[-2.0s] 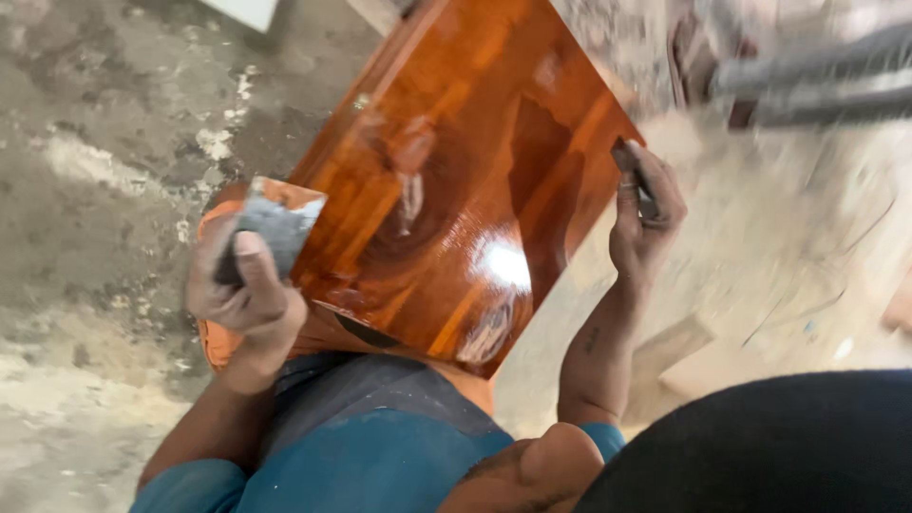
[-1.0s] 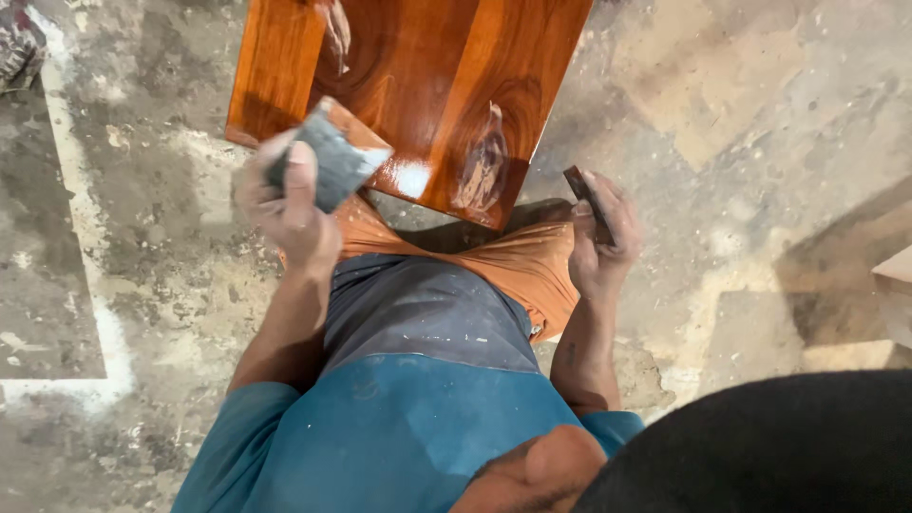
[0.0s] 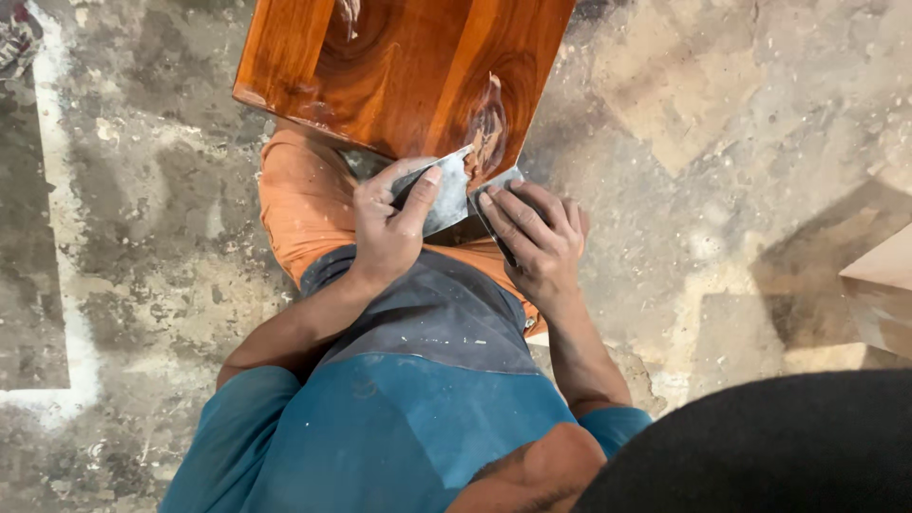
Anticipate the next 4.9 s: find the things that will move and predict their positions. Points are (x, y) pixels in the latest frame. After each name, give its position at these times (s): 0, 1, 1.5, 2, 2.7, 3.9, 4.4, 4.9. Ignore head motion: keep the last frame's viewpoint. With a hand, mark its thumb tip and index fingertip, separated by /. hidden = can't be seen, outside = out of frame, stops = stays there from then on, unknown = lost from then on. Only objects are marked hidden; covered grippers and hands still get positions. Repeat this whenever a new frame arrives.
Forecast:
wide grey metal putty scraper: (439, 192) (284, 146) (228, 129) (257, 166) (268, 164) (354, 114) (372, 100) (375, 95)
small dark metal putty scraper: (497, 208) (521, 199) (463, 179) (322, 96) (317, 87) (559, 191) (509, 170) (531, 156)
right hand: (502, 227)/(484, 197) (518, 200)/(520, 180) (458, 174)/(445, 155) (341, 97)/(304, 77) (336, 77)/(299, 65) (548, 187)/(546, 161) (521, 193)/(498, 160) (553, 176)/(527, 133)

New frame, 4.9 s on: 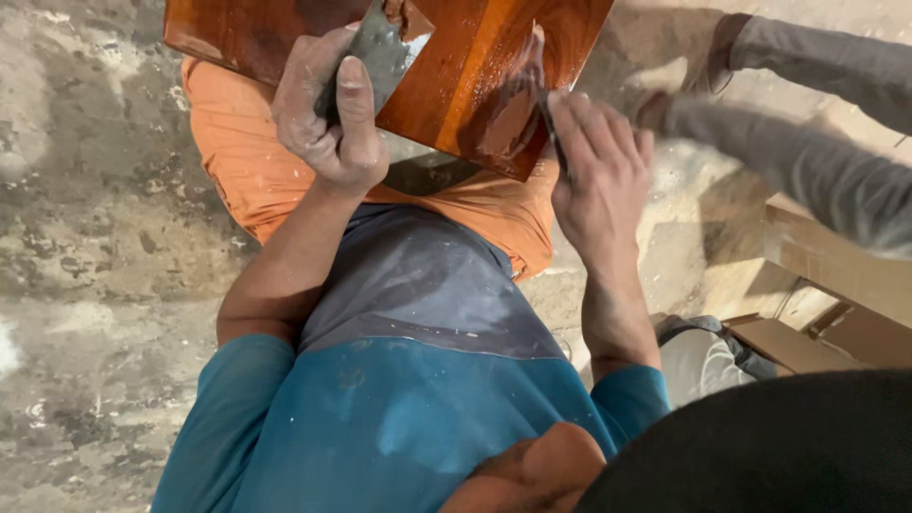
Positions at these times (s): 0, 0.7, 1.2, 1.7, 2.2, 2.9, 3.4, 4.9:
small dark metal putty scraper: (551, 128) (496, 183) (541, 123) (484, 188) (553, 109) (557, 105) (489, 191) (522, 220)
left hand: (352, 63)/(356, 33) (373, 75)/(365, 44) (376, 75)/(367, 43) (375, 77)/(366, 45) (377, 77)/(368, 43) (376, 77)/(373, 43) (377, 80)/(366, 50) (369, 75)/(368, 41)
right hand: (572, 152)/(552, 102) (519, 209)/(488, 161) (561, 134)/(535, 87) (495, 196)/(477, 160) (571, 121)/(546, 84) (578, 126)/(554, 80) (492, 206)/(480, 162) (523, 224)/(516, 191)

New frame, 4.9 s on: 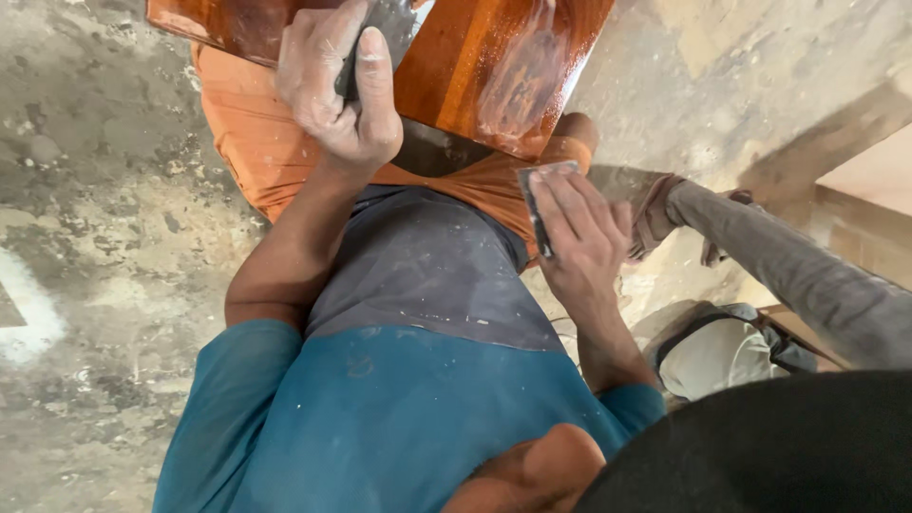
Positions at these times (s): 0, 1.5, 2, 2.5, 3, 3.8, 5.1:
wide grey metal putty scraper: (390, 29) (384, 9) (321, 34) (286, 65) (275, 72) (358, 44) (400, 32)
small dark metal putty scraper: (543, 200) (673, 95) outside (608, 53) (691, 1) outside outside
left hand: (371, 36)/outside (360, 12)/outside (286, 38)/(282, 12) (254, 65)/(240, 43) (222, 81)/(247, 74) (321, 57)/(329, 41) (377, 60)/(380, 38)
right hand: (544, 203)/(537, 167) (665, 94)/(683, 55) outside (622, 60)/(601, 39) (674, 3)/outside outside outside

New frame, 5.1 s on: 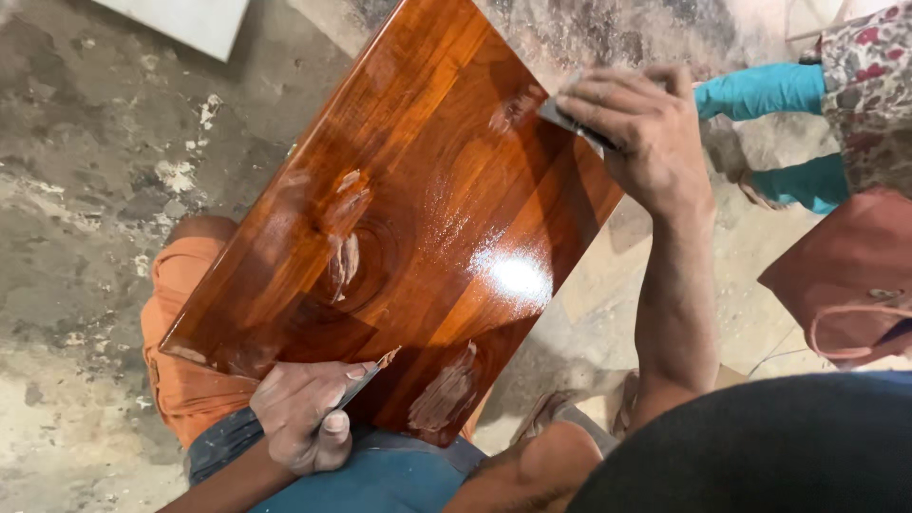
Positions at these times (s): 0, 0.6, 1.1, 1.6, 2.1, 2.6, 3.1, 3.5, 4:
wide grey metal putty scraper: (362, 380) (369, 380) (364, 381) (360, 364) (348, 329) (312, 284) (120, 227) (101, 240) outside
small dark metal putty scraper: (576, 124) (522, 174) (587, 241) (547, 372) (500, 385) (485, 443) (456, 456) (449, 432) (473, 441)
left hand: (339, 404)/(345, 379) (348, 402)/(356, 374) (348, 399)/(356, 372) (338, 377)/(350, 349) (317, 344)/(328, 311) (252, 316)/(284, 267) (68, 302)/outside (74, 307)/outside outside
right hand: (584, 119)/(563, 106) (538, 165)/(514, 151) (584, 238)/(573, 212) (545, 373)/(551, 355) (508, 392)/(512, 378) (488, 448)/(499, 432) (459, 459)/(454, 451) (451, 437)/(449, 424) (469, 448)/(487, 430)

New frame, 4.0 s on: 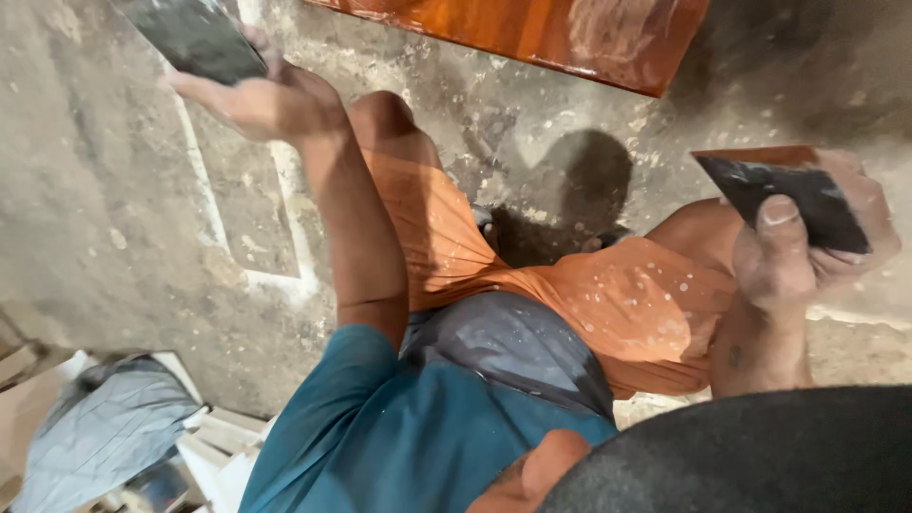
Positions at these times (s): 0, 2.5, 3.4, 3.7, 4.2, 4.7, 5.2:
wide grey metal putty scraper: (192, 31) outside (118, 88) hidden hidden hidden hidden
small dark metal putty scraper: (784, 197) hidden outside hidden hidden hidden hidden
left hand: (177, 80)/(174, 20) outside outside/(110, 30) unknown
right hand: (774, 208)/(819, 173) (552, 250)/(524, 231) (708, 356)/(663, 289) unknown

